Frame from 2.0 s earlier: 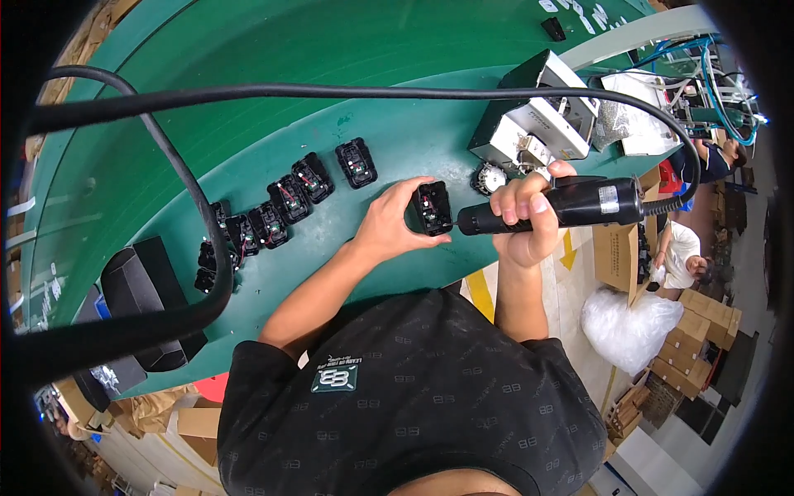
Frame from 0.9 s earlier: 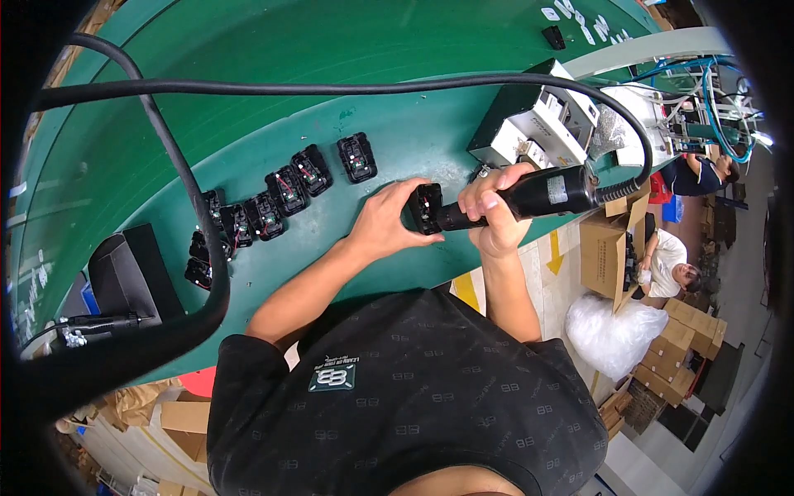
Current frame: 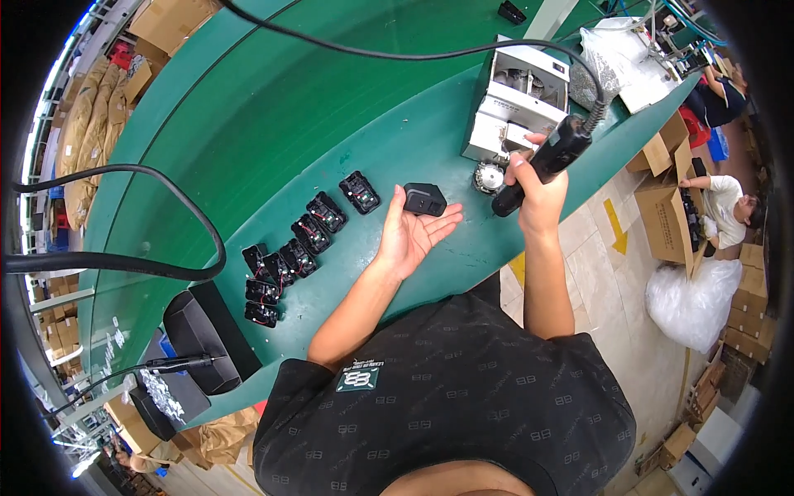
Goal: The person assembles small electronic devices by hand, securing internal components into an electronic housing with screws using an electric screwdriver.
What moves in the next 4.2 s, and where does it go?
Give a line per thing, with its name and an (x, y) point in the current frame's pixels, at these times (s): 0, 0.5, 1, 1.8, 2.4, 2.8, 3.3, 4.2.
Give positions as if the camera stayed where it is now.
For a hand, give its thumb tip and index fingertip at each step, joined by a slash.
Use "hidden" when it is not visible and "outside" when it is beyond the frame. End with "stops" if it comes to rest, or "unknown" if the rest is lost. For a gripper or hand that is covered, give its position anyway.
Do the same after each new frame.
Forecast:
black electric screwdriver: (543, 164) (492, 192) (471, 190) (467, 191) (538, 195) (582, 189) (583, 137) (551, 93)
black electronic housing: (424, 200) (437, 213) (442, 232) (452, 250) (399, 179) (376, 175) (369, 189) (367, 188)
left hand: (392, 184)/(442, 197) (449, 235)/(431, 177) (434, 245)/(448, 198) (431, 247)/(462, 216) (402, 199)/(387, 154) (383, 194)/(362, 155) (386, 206)/(353, 162) (425, 240)/(424, 229)
right hand: (515, 157)/(528, 137) (457, 221)/(462, 182) (448, 222)/(457, 187) (437, 235)/(446, 203) (498, 195)/(517, 178) (548, 172)/(567, 153) (553, 121)/(576, 102) (512, 95)/(523, 72)

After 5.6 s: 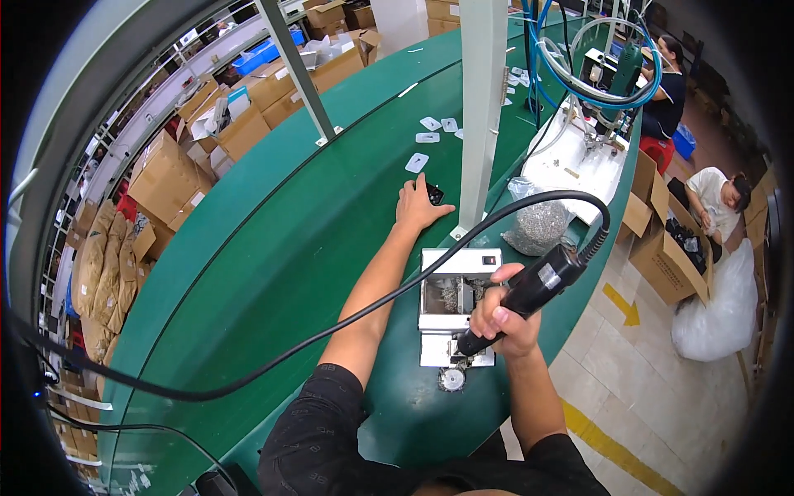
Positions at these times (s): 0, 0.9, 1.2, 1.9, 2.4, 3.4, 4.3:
black electric screwdriver: (524, 295) (524, 343) (475, 448) (455, 450) (448, 427) (502, 333) (487, 352)
black electronic housing: (433, 193) (399, 420) (407, 436) (404, 439) (409, 432) (404, 412) (399, 412)
left hand: (449, 209)/(420, 171) (415, 431)/(386, 391) (429, 444)/(393, 406) (428, 447)/(384, 406) (430, 444)/(397, 400) (424, 425)/(393, 389) (425, 426)/(385, 391)
right hand: (494, 311)/(496, 274) (529, 331)/(518, 278) (445, 454)/(449, 399) (414, 452)/(423, 409) (403, 440)/(421, 416) (467, 328)/(483, 295) (466, 355)/(467, 311)

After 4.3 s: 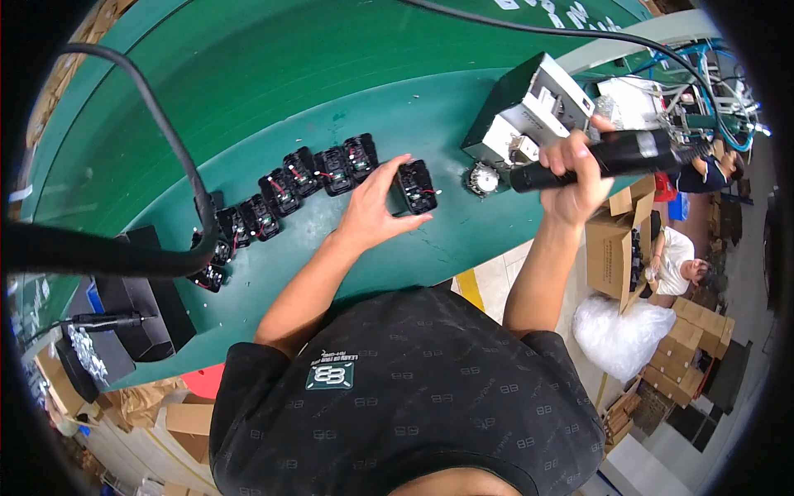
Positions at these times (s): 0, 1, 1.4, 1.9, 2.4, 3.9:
black electric screwdriver: (595, 159) (523, 170) (515, 167) (524, 161) (565, 181) (589, 160)
black electronic housing: (416, 187) (420, 190) (417, 191) (415, 193) (429, 196) (373, 146)
left hand: (427, 220)/(405, 157) (429, 223)/(410, 157) (431, 223)/(411, 166) (421, 212)/(411, 175) (409, 177)/(434, 190) (380, 171)/(361, 120)
right hand: (580, 149)/(595, 118) (488, 161)/(509, 128) (478, 163)/(498, 145) (493, 150)/(510, 109) (544, 166)/(559, 145) (532, 160)/(552, 128)

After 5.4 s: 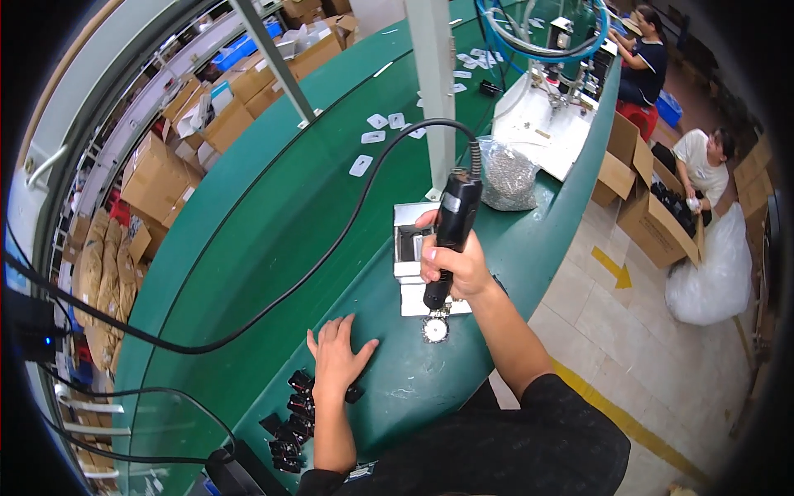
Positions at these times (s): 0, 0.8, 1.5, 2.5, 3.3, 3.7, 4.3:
black electric screwdriver: (450, 236) (460, 238) (585, 262) (591, 264) (599, 303) (622, 382) (519, 393)
black electronic housing: (489, 88) hidden hidden (466, 101) (466, 94) (617, 239) outside
left hand: (372, 344)/(347, 317) (356, 343)/(328, 317) (516, 148)/(516, 149) (467, 97)/(454, 84) (452, 109)/(433, 92) (556, 219)/(537, 170) outside/(419, 476)
right hand: (427, 253)/(420, 224) (450, 231)/(434, 205) (564, 298)/(554, 264) (584, 292)/(560, 285) (591, 332)/(583, 309) (610, 411)/(606, 386) (528, 389)/(509, 351)

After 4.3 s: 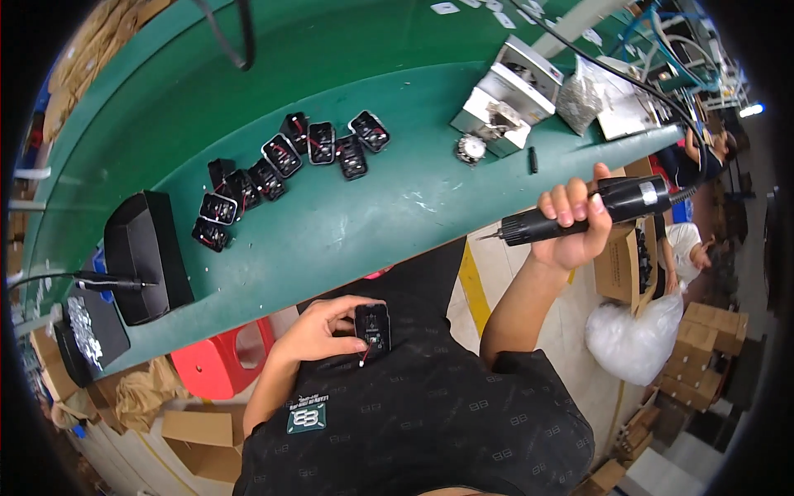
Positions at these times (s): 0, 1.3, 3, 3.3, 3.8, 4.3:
black electric screwdriver: (586, 210) (502, 194) (553, 117) (545, 84) (569, 151) (513, 168)
black electronic housing: (372, 329) (398, 224) (394, 219) (391, 214) (396, 202) (393, 210)
left hand: (364, 351)/(377, 304) (399, 256)/(399, 187) (400, 246)/(390, 192) (397, 242)/(389, 188) (406, 233)/(388, 174) (405, 239)/(384, 178)
right hand: (598, 206)/(599, 161) (466, 209)/(498, 162) (522, 103)/(547, 85) (518, 74)/(530, 63) (571, 142)/(579, 91) (488, 171)/(501, 119)

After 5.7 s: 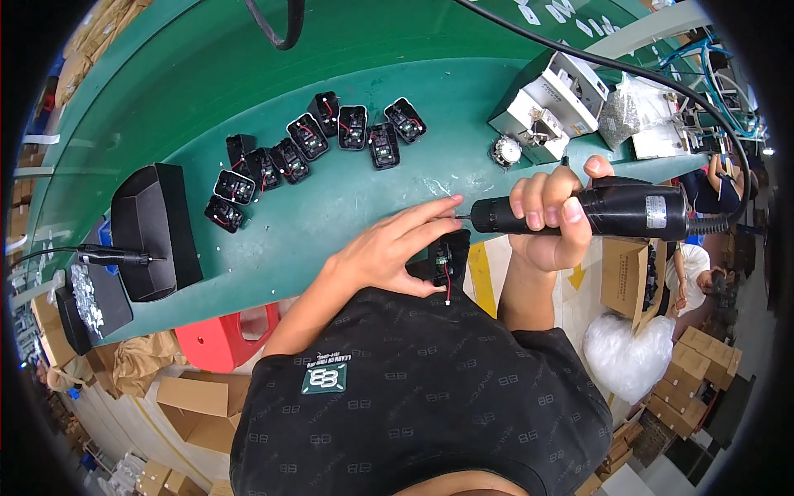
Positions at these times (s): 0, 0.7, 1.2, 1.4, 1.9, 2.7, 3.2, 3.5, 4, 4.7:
black electric screwdriver: (583, 211) (604, 180) (603, 132) (593, 115) (600, 109) (591, 97) (597, 127) (561, 166) (526, 159) (514, 172)
black electronic housing: (447, 258) (433, 234) (431, 197) (429, 194) (424, 186) (430, 189) (431, 186) (430, 185) (432, 185) (421, 185)
left hand: (437, 282)/(456, 222) (427, 264)/(446, 210) (432, 225)/(434, 171) (432, 223)/(436, 168) (427, 218)/(418, 161) (433, 219)/(427, 161) (433, 217)/(425, 159) (435, 216)/(426, 159) (437, 217)/(426, 159) (432, 215)/(416, 161)
right hand: (572, 207)/(594, 156) (597, 165)/(614, 136) (579, 104)/(602, 99) (564, 95)/(583, 86) (579, 91)/(593, 82) (565, 85)/(581, 62) (583, 109)/(599, 86) (542, 155)/(565, 114) (496, 151)/(520, 114) (479, 168)/(504, 149)

